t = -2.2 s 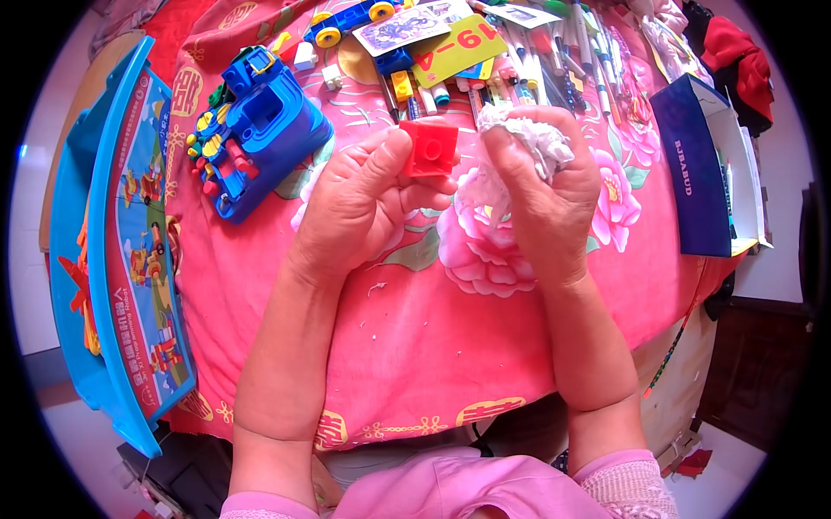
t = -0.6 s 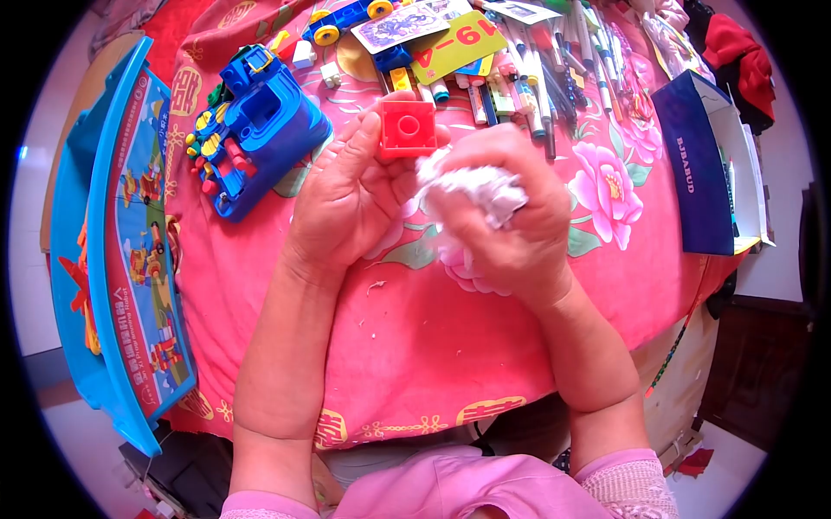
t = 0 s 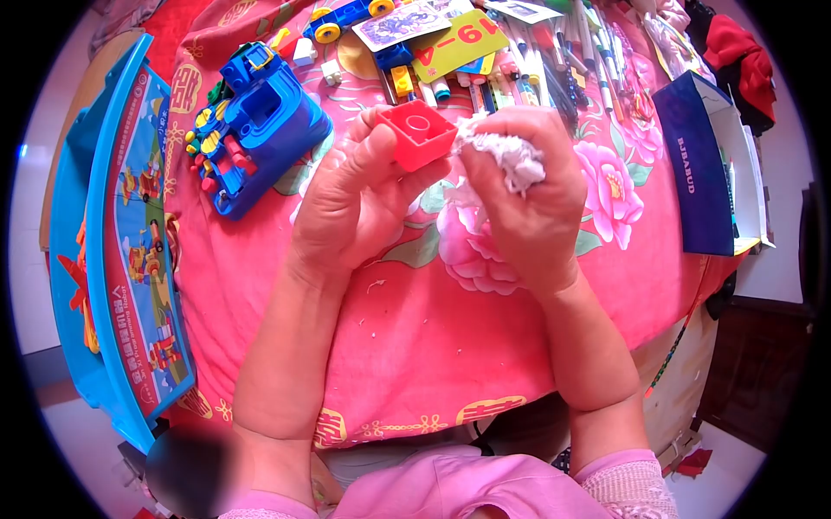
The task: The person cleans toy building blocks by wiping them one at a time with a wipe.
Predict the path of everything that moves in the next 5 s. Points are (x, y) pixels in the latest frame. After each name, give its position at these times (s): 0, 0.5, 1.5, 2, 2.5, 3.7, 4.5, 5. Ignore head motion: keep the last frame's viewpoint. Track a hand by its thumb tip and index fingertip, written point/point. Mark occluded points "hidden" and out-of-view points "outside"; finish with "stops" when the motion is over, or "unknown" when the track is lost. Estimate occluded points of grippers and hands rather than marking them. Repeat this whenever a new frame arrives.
red square building block: (418, 135) (411, 132) (415, 153) (444, 182) (428, 147) (419, 149) (430, 160) (426, 140)
crumpled white wipe: (504, 156) (499, 159) (481, 182) (512, 143) (507, 166) (467, 190) (505, 151) (495, 162)
left hand: (372, 124)/(401, 103) (379, 123)/(409, 96) (389, 134)/(417, 110) (417, 164)/(447, 143) (395, 140)/(429, 101) (384, 123)/(432, 119) (408, 129)/(429, 102) (390, 117)/(425, 109)
right hand: (465, 154)/(482, 129) (461, 157)/(481, 132) (445, 183)/(454, 160) (472, 146)/(488, 128) (462, 166)/(482, 140) (440, 191)/(450, 167) (474, 156)/(485, 144) (455, 168)/(471, 142)

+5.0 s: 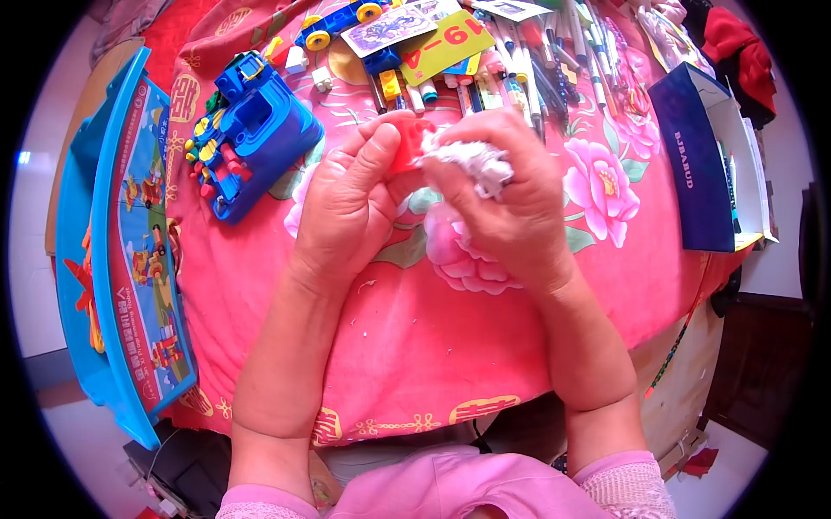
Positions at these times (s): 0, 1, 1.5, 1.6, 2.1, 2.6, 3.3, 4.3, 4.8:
red square building block: (408, 143) (411, 140) (429, 164) (420, 156) hidden hidden hidden hidden hidden
crumpled white wipe: (473, 162) (491, 151) (491, 144) (486, 143) (429, 169) (432, 168) (433, 156) (434, 157) (456, 138)
blue toy track base with colorful buttons: (256, 136) (256, 136) (256, 136) (256, 136) (256, 136) (256, 136) (266, 125) (297, 169) (283, 166)
small blue interlocking blocks: (230, 84) (230, 84) (230, 84) (230, 84) (230, 84) (230, 84) hidden (289, 132) (439, 214)
left hand: (371, 122)/(407, 113) (365, 127)/(401, 127) (407, 140)/(419, 132) (395, 132)/(408, 119) (131, 141)/(107, 104) (93, 192)/(67, 153) (270, 61)/(240, 46) (281, 139)/(282, 104) (419, 194)/(437, 172)
right hand: (433, 170)/(447, 143) (461, 146)/(475, 122) (453, 145)/(463, 133) (453, 141)/(463, 134) (402, 175)/(414, 163) (409, 169)/(421, 157) (405, 161)/(420, 147) (403, 160)/(417, 148) (422, 136)/(428, 126)

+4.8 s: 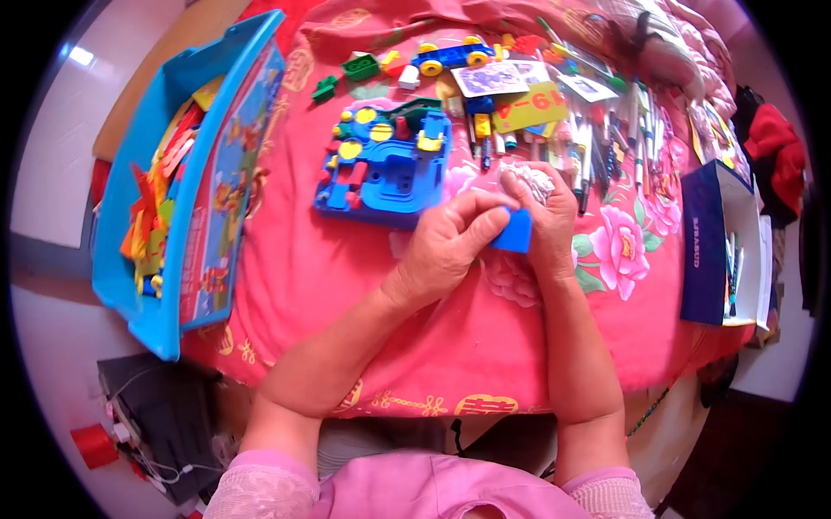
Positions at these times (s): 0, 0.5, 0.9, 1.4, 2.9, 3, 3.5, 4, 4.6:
crumpled white wipe: (528, 183) (557, 203) (536, 207) (547, 199) (562, 199) (559, 202) (555, 206) (562, 202) (545, 209)
small blue interlocking blocks: (512, 230) (499, 199) (495, 202) (495, 198) (503, 198) (502, 199) (505, 207) (497, 203) (499, 197)
left hand: (502, 213)/(514, 203) (496, 214)/(493, 186) (490, 204)/(506, 184) (486, 197)/(507, 179) (498, 213)/(501, 178) (504, 217)/(500, 177) (507, 232)/(509, 188) (504, 229)/(501, 182) (500, 215)/(495, 164)
right hand: (506, 175)/(511, 169) (527, 196)/(542, 182) (508, 202)/(520, 189) (522, 194)/(534, 181) (531, 190)/(547, 179) (528, 192)/(543, 182) (529, 197)/(538, 190) (542, 191)/(547, 186) (518, 201)/(529, 192)

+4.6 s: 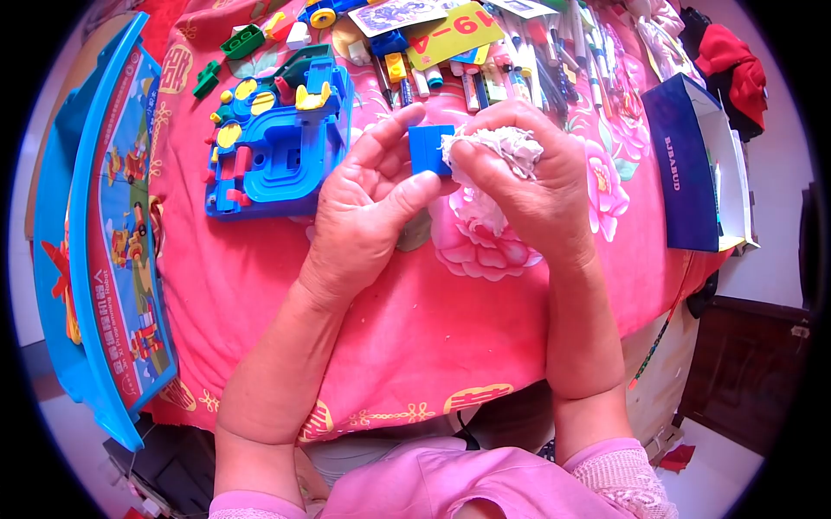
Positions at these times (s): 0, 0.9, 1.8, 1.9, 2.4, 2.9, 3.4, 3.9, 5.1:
crumpled white wipe: (500, 153) (496, 138) (525, 134) (503, 143) (491, 153) (504, 140) (498, 150) (498, 138) (474, 183)
small blue interlocking blocks: (431, 151) (442, 163) (439, 160) (436, 163) (433, 178) (443, 166) (447, 173) (422, 167) (390, 163)
left hand: (437, 174)/(418, 107) (449, 188)/(435, 130) (439, 182)/(427, 135) (442, 185)/(434, 144) (446, 191)/(439, 155) (446, 180)/(437, 148) (436, 180)/(448, 154) (442, 175)/(438, 144) (409, 151)/(423, 144)
right hand: (459, 149)/(473, 134) (469, 133)/(482, 115) (479, 128)/(496, 114) (463, 141)/(476, 126) (458, 152)/(465, 138) (472, 125)/(479, 119) (463, 180)/(462, 137) (484, 121)/(480, 114) (437, 190)/(449, 160)

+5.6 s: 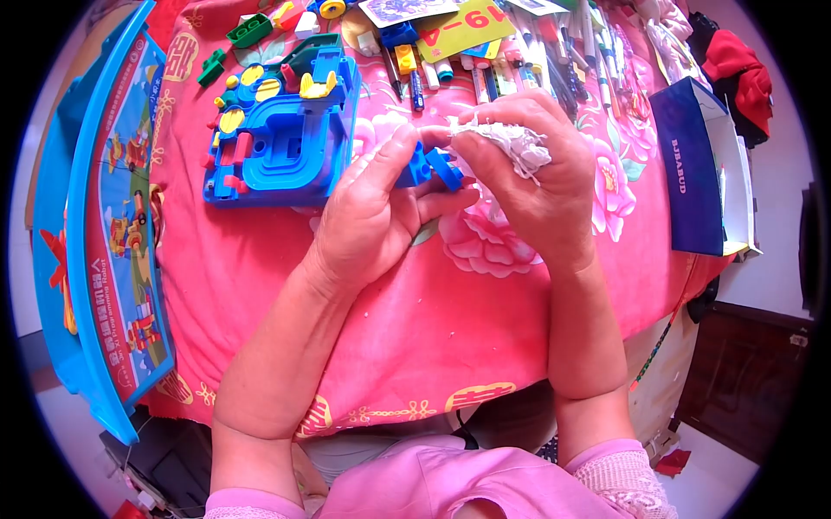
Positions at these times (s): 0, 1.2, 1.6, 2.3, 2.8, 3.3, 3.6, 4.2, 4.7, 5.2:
crumpled white wipe: (509, 145) (492, 158) (508, 145) (522, 134) (476, 161) (500, 144) (452, 170) (484, 150) (505, 130) (501, 134)
small blue interlocking blocks: (430, 167) (436, 176) (423, 161) (424, 169) (411, 184) (416, 166) (417, 166) (419, 167) (432, 179) (424, 176)
left hand: (395, 129)/(441, 120) (407, 127)/(463, 122) (384, 126)/(431, 119) (427, 141)/(434, 139) (407, 129)/(426, 136) (379, 117)/(431, 111) (343, 107)/(445, 114) (411, 135)/(426, 124) (423, 148)/(436, 145) (420, 140)/(433, 138)
right hand: (459, 146)/(478, 120) (452, 173)/(448, 163) (461, 145)/(477, 124) (491, 115)/(499, 111) (440, 163)/(453, 144) (454, 144)/(473, 125) (428, 177)/(437, 143) (450, 155)/(459, 133) (472, 123)/(485, 108) (456, 141)/(471, 113)

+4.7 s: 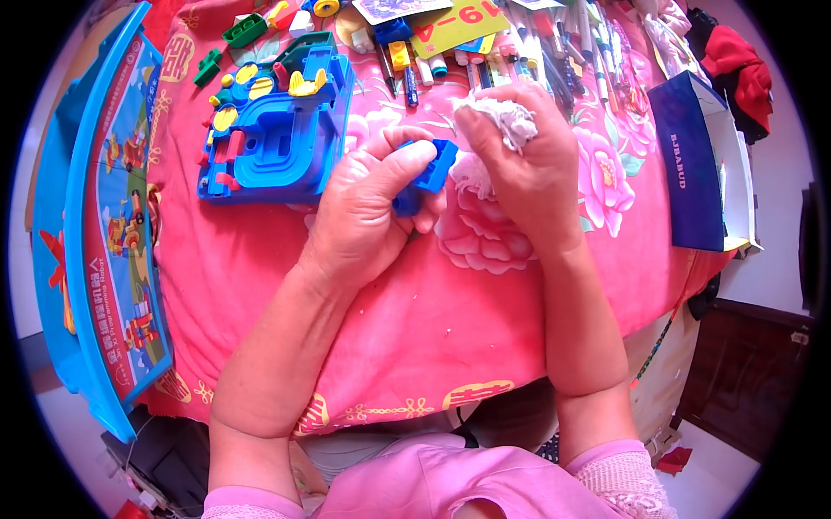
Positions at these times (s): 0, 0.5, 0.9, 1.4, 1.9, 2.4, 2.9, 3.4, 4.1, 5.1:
crumpled white wipe: (499, 123) (493, 127) (506, 131) (471, 171) (509, 140) (503, 140) (502, 143) (461, 162) (483, 132) (451, 131)
small blue interlocking blocks: (425, 174) (416, 171) (418, 169) (405, 184) (422, 178) (421, 183) (417, 180) (403, 194) (406, 200) hidden
left hand: (415, 143)/(429, 140) (412, 135)/(426, 133) (403, 128)/(420, 134) (397, 133)/(414, 127) (418, 142)/(441, 134) (381, 123)/(439, 134) (388, 131)/(437, 142) (402, 136)/(434, 143) (402, 139)/(445, 154) unknown
right hand: (465, 117)/(478, 101) (447, 134)/(462, 106) (453, 142)/(475, 109) (429, 172)/(447, 142) (454, 133)/(482, 113) (459, 134)/(475, 114) (454, 135)/(479, 113) (429, 153)/(451, 135) (461, 108)/(455, 112) (422, 124)/(430, 119)

